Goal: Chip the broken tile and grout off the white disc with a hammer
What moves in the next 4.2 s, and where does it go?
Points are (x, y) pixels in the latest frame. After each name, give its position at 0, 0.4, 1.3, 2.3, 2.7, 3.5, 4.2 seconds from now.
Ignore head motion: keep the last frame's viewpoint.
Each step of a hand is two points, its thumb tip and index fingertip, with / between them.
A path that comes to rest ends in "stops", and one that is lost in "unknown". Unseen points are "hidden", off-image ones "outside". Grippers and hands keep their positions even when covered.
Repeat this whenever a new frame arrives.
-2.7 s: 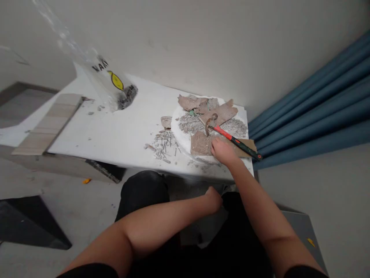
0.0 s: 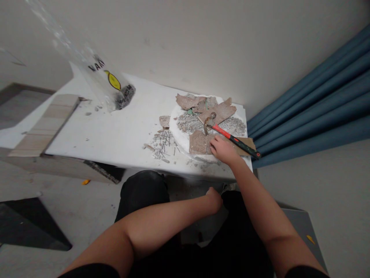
left hand: (215, 212)/(217, 208) (214, 211)/(217, 208) (214, 212)/(217, 209) (214, 212)/(217, 208) (214, 213)/(217, 210) (223, 184)/(223, 180) (208, 172)/(213, 152)

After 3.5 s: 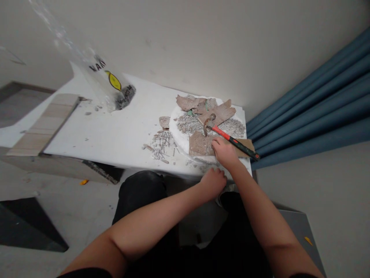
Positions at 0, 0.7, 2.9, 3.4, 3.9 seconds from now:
left hand: (223, 185)/(222, 181) (207, 172)/(213, 153) unknown
right hand: (216, 147)/(211, 144) (213, 148)/(210, 146) (229, 170)/(231, 164) (186, 164)/(184, 160) (211, 147)/(211, 149)

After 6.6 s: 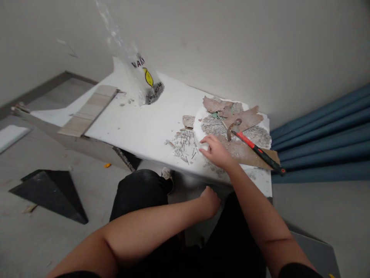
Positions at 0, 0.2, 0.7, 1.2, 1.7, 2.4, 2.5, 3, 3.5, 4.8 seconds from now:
claw hammer with red and black handle: (251, 144) (251, 144) (251, 144) (269, 153) (273, 152) (272, 151) (273, 151) (268, 148) (269, 149) (266, 151)
small metal nail: hidden hidden hidden hidden hidden (227, 137) (228, 138) (227, 142) (230, 148) (229, 149)
left hand: (215, 211)/(217, 204) (212, 193)/(212, 192) (191, 147)/(190, 143) (185, 142)/(184, 138) (185, 140)/(185, 136) (231, 140)/(228, 138) (230, 141)/(227, 141) (225, 146)/(224, 146) (233, 152)/(228, 151) (230, 152)/(226, 152)
right hand: (207, 145)/(206, 143) (248, 127)/(245, 127) (256, 153)/(257, 147) (259, 155)/(260, 148) (260, 154)/(259, 148) (258, 156)/(258, 149) (259, 155)/(258, 148) (256, 156)/(257, 149) (256, 156)/(256, 148) (258, 153)/(256, 151)

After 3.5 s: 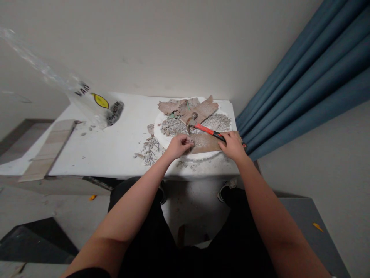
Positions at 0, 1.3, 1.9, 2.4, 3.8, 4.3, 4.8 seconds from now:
claw hammer with red and black handle: (212, 133) (211, 135) (224, 122) (218, 161) (215, 169) (215, 170) (211, 161)
right hand: (220, 142)/(219, 135) (220, 138)/(221, 137) (230, 140)/(233, 130) (222, 182)/(220, 159) (217, 186)/(217, 166) (217, 188)/(217, 168) (213, 181)/(212, 159)

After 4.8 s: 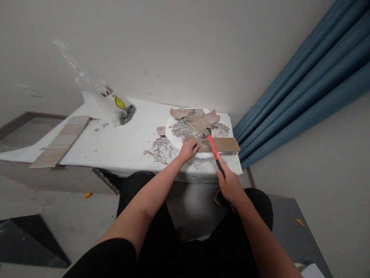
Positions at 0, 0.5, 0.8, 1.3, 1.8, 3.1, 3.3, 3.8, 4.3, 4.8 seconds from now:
claw hammer with red and black handle: (216, 155) (212, 159) (210, 160) (212, 159) (221, 162) (218, 161) (219, 161) (219, 162) (219, 162) (220, 159)
small metal nail: hidden hidden hidden hidden hidden (163, 137) (180, 135) (198, 141) stops
left hand: (199, 146)/(197, 149) (199, 146)/(197, 150) (194, 147)/(195, 147) (180, 138)/(183, 134) (159, 150)/(155, 150) (164, 141)/(163, 140) (180, 136)/(179, 135) (199, 143)/(198, 143) stops
right hand: (217, 171)/(216, 154) (215, 173)/(214, 156) (214, 174)/(213, 157) (213, 175)/(213, 158) (221, 175)/(222, 160) stops

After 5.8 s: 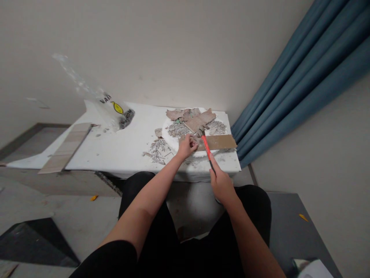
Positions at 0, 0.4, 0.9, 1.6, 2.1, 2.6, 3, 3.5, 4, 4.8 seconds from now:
claw hammer with red and black handle: (209, 153) (208, 155) (208, 155) (212, 161) (214, 162) (213, 161) (213, 161) (214, 161) (214, 161) (209, 155)
small metal nail: hidden hidden hidden hidden hidden hidden (179, 138) (196, 142) (197, 143) (197, 145)
left hand: (197, 147)/(195, 139) (197, 147)/(194, 140) (196, 148)/(195, 139) (159, 145)/(158, 142) (163, 160)/(163, 159) (162, 156)/(162, 153) (180, 140)/(180, 139) (198, 145)/(196, 146) (198, 145)/(196, 147) (198, 147)/(197, 138)
right hand: (211, 172)/(210, 155) (210, 171)/(210, 155) (210, 174)/(210, 157) (213, 174)/(215, 161) (214, 175)/(216, 160) (214, 175)/(216, 161) (214, 175)/(215, 161) (215, 175)/(215, 161) (215, 175)/(215, 161) (212, 171)/(211, 156)

